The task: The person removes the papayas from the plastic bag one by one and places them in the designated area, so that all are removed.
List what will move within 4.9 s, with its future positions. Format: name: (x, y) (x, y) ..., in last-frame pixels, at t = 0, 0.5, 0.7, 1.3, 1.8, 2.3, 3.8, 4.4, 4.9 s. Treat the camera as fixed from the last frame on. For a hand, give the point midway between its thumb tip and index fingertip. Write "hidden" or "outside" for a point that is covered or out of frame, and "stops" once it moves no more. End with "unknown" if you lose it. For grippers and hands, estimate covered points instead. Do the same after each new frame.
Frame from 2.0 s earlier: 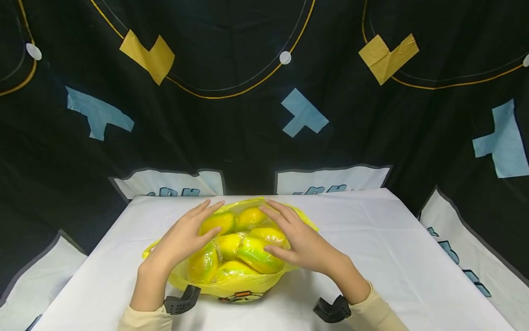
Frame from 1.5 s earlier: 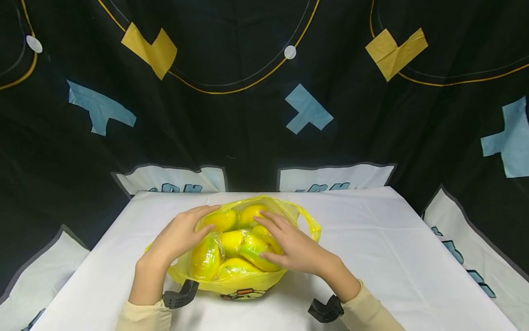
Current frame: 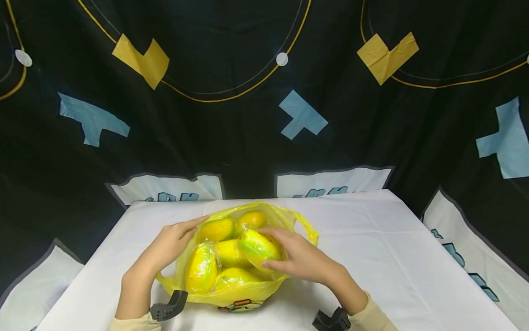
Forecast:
plastic-wrapped yellow papaya: (260, 249) (270, 232) (281, 223) (308, 204) (319, 204) (320, 208) (320, 230) stops
right hand: (253, 246) (264, 233) (275, 224) (304, 205) (313, 202) (314, 203) (314, 220) stops

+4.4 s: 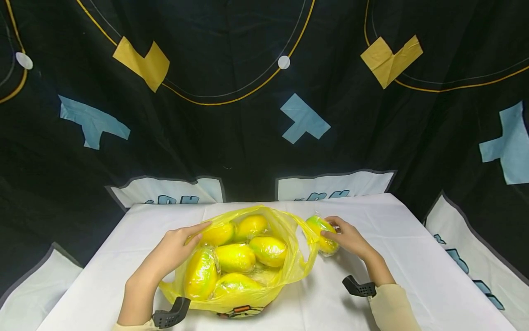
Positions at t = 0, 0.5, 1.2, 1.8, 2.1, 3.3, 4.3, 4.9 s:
right hand: (316, 225) (319, 224) (323, 224) (322, 218) (318, 222) (268, 248) (248, 261) (243, 270)

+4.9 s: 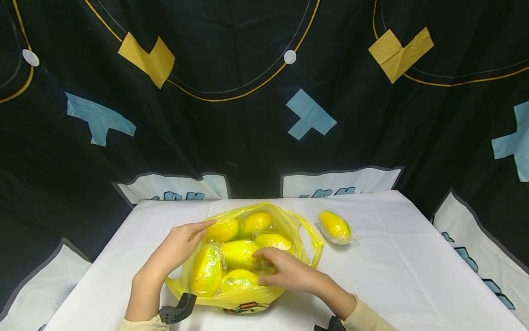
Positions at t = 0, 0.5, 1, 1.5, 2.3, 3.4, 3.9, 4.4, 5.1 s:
plastic-wrapped yellow papaya: (243, 283) (245, 286) (245, 288) (246, 285) (250, 277) (263, 253) (275, 242) (291, 229) (309, 218)
right hand: (248, 267) (247, 279) (244, 286) (243, 282) (247, 273) (262, 250) (274, 241) (288, 231) (307, 220)

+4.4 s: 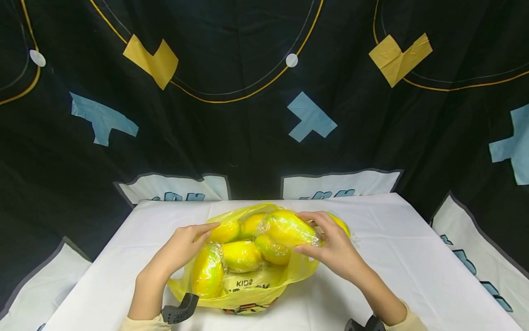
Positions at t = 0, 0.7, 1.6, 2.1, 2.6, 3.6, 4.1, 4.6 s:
plastic-wrapped yellow papaya: (292, 230) (309, 219) (328, 213) (339, 214) (349, 214) (362, 220) (364, 223) (361, 224)
right hand: (289, 231) (308, 220) (325, 214) (335, 215) (346, 215) (360, 220) (362, 223) (360, 225)

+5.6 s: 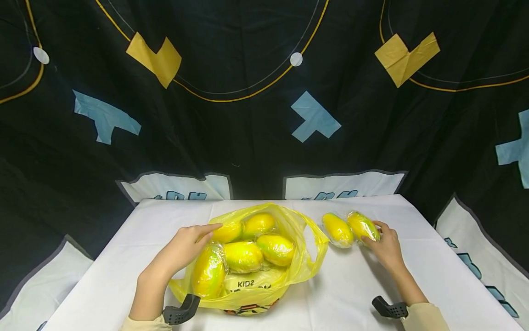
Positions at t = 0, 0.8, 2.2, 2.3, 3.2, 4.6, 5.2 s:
right hand: (361, 230) (361, 230) (360, 223) (359, 220) (317, 213) (254, 238) (242, 246)

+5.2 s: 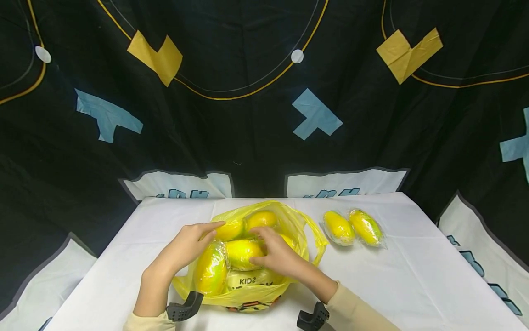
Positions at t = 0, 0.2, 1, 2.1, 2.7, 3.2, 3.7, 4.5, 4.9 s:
plastic-wrapped yellow papaya: (245, 255) (245, 255) (245, 255) (248, 251) (255, 249) (262, 246) (273, 244) (297, 236) (314, 228)
right hand: (243, 244) (242, 248) (240, 253) (247, 249) (256, 246) (264, 246) (274, 244) (299, 238) (315, 232)

